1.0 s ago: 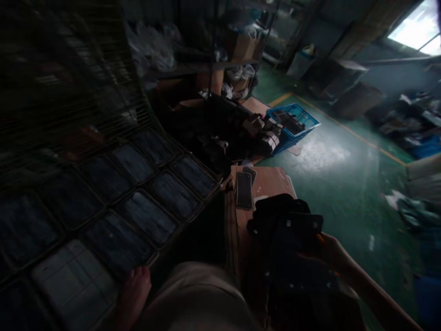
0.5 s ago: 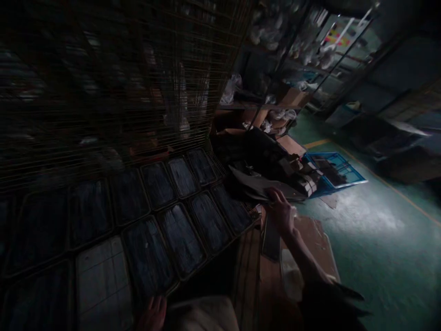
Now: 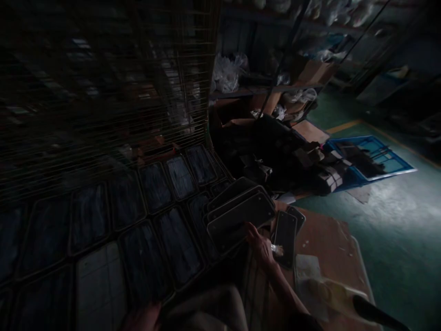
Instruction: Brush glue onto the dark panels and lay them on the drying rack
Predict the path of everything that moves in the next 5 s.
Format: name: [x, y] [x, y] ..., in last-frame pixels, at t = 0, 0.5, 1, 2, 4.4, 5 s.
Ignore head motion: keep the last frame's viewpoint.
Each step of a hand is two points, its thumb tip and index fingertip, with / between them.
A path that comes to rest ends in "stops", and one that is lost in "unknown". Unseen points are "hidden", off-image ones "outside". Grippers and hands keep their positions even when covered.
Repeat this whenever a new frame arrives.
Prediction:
orange-handled glue brush: [273, 247] [279, 246] [279, 236] [351, 312] [357, 309] [270, 207]
right hand: [253, 239]/[242, 227] [257, 233]/[248, 221] [259, 227]/[248, 217] [350, 307]/[340, 304] [361, 306]/[361, 311] [276, 214]/[271, 209]

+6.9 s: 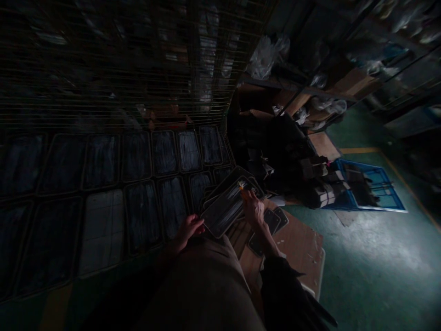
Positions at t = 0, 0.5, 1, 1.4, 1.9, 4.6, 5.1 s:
dark rounded panel: [227, 207] [230, 205] [228, 206] [230, 204] [231, 205] hidden outside
orange-handled glue brush: [244, 193] [216, 226] [248, 195] [220, 236] [235, 232] hidden [242, 218]
right hand: [244, 196]/[241, 193] [227, 232]/[220, 226] [251, 204]/[247, 199] [229, 246]/[223, 242] [244, 235]/[238, 232] unknown

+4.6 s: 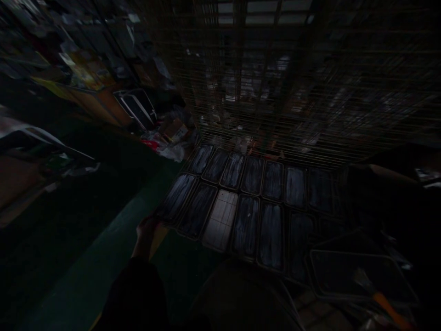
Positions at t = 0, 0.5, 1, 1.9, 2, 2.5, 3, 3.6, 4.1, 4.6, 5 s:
dark rounded panel: [360, 275] [360, 275] [366, 283] [370, 281] [369, 281] [370, 283] [377, 282] [376, 283] [377, 284] [379, 282] [383, 285]
orange-handled glue brush: hidden [396, 318] [438, 312] [353, 305] [342, 305] [429, 300] [345, 290] [354, 282] [430, 293] [352, 286] [393, 312]

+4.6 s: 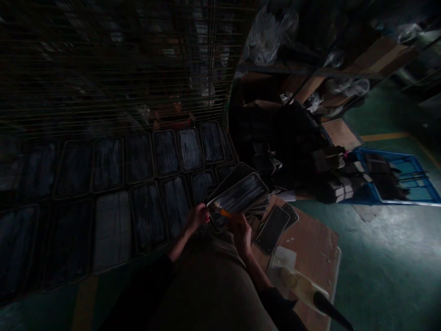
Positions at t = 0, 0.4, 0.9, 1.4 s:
orange-handled glue brush: [225, 213] [251, 211] [256, 209] [267, 188]
right hand: [233, 219]/[231, 218] [259, 218]/[257, 215] [265, 213]/[262, 210] [273, 197]/[268, 192]

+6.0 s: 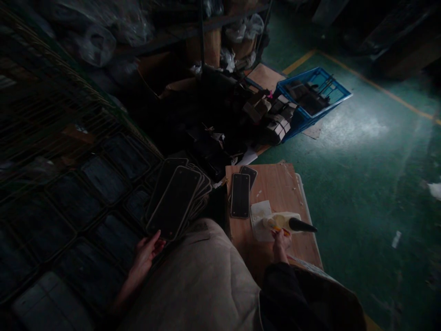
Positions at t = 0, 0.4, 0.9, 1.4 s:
orange-handled glue brush: [274, 228] [275, 229] [192, 185] [179, 215]
left hand: [163, 233]/[159, 236] [160, 231]/[153, 237] [154, 227]/[150, 235] [151, 228]/[149, 234]

